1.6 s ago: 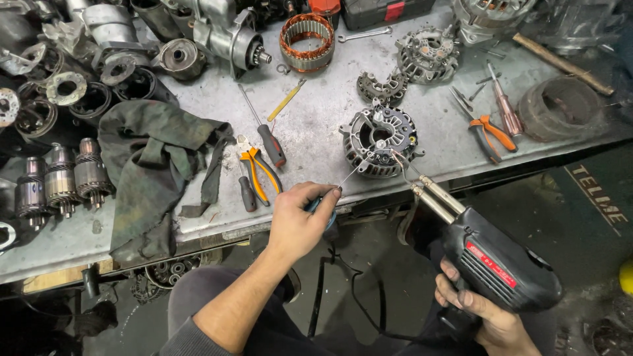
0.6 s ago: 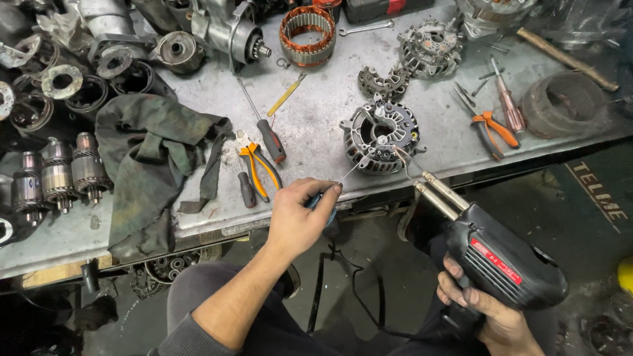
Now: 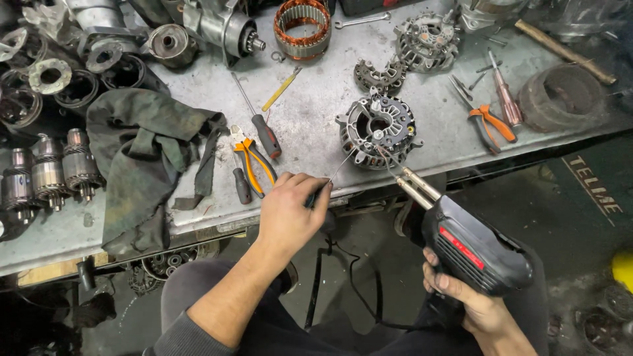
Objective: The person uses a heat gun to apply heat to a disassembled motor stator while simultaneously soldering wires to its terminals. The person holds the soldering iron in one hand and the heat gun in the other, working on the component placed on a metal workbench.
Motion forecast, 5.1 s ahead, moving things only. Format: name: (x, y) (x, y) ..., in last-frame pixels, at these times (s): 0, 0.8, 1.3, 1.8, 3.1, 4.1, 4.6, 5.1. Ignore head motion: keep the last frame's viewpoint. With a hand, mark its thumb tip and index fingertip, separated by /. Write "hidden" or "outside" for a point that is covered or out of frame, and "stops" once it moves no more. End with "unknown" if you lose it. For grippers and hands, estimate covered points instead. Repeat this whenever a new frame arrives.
right hand: (439, 281)/(434, 236) (437, 281)/(437, 236) (436, 278)/(434, 237) (438, 276)/(435, 237) (437, 276)/(428, 252) (440, 278)/(439, 236) stops

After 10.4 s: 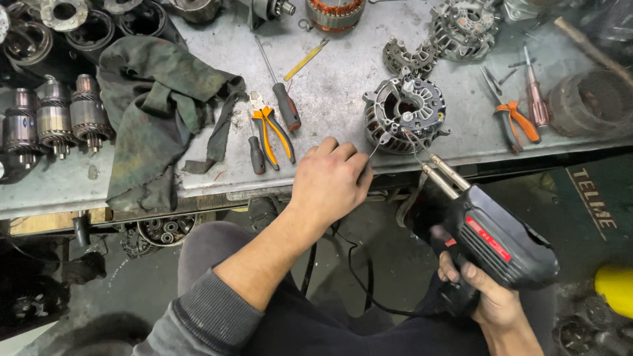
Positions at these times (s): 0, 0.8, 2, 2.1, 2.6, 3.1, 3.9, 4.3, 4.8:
black soldering gun with red label: (494, 238) (509, 235) (499, 235) stops
left hand: (368, 169)/(358, 167) (364, 150)/(364, 139) (376, 160)/(379, 143) stops
right hand: (467, 267)/(460, 223) (485, 267)/(466, 225) (467, 264)/(457, 224) stops

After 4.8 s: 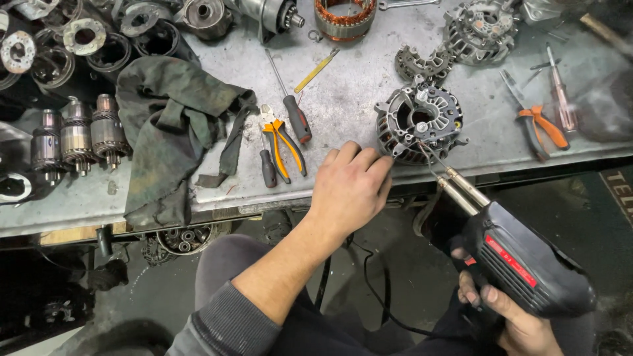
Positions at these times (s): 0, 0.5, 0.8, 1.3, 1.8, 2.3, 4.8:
black soldering gun with red label: (518, 259) (518, 260) (522, 260) (529, 264) (547, 267) (548, 266) hidden
blue spool of solder wire: hidden hidden (374, 178) (373, 177) (348, 163) hidden (345, 167)
alternator housing with stator and rectifier: (419, 124) (419, 124) (419, 124) (419, 124) (419, 124) (419, 123) (433, 112)
left hand: (387, 178)/(386, 164) (387, 177)/(386, 164) (384, 171)/(380, 158) (382, 170)/(380, 157) (354, 160)/(349, 149) (388, 165)/(367, 111) (428, 188)/(421, 169)
right hand: (487, 287)/(481, 236) (485, 289)/(484, 234) (487, 289)/(485, 241) (491, 294)/(490, 237) (517, 300)/(504, 243) (523, 304)/(506, 246) unknown

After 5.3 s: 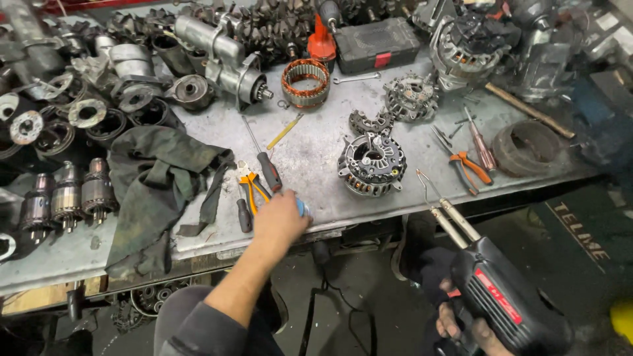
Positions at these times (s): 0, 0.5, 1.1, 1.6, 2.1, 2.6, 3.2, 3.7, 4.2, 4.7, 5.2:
black soldering gun with red label: (500, 289) (464, 277) (468, 280) (471, 280) (471, 280) (473, 285) (483, 280) (478, 277) (469, 284) (463, 281) (463, 278)
blue spool of solder wire: (301, 209) (305, 198) (317, 202) (319, 201) (318, 196) (323, 187) (323, 195) (339, 202) (329, 193) stops
left hand: (306, 215)/(290, 198) (291, 176)/(306, 178) (316, 180)/(327, 183) (312, 179)/(324, 176) (321, 181)/(327, 173) (338, 175)/(335, 172) (322, 166)/(327, 179) (335, 182)/(339, 184) (339, 189)/(338, 181) stops
right hand: (490, 309)/(448, 285) (453, 307)/(437, 268) (453, 311)/(437, 274) (457, 308)/(443, 268) (455, 308)/(437, 277) (455, 312)/(448, 269) (467, 308)/(452, 268) (462, 304)/(451, 265) (449, 318)/(446, 271) (443, 312)/(442, 264) (443, 306)/(441, 264)

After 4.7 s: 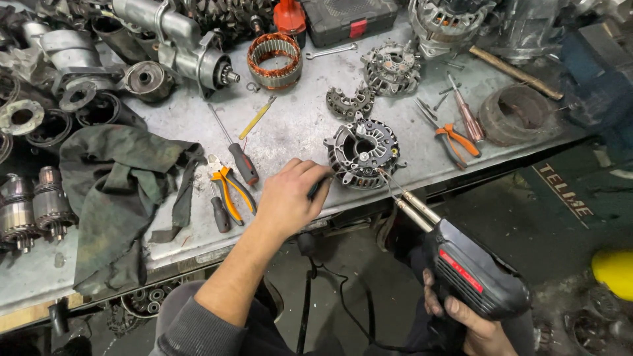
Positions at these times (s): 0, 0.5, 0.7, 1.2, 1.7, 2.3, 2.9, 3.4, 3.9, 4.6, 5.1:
right hand: (447, 302)/(443, 251) (448, 297)/(442, 250) (447, 296)/(440, 252) (451, 294)/(441, 252) (451, 293)/(440, 251) (453, 292)/(441, 250) (454, 292)/(444, 249) (455, 292)/(444, 251) (456, 292)/(445, 251) (454, 293)/(444, 252) (451, 295)/(446, 247)

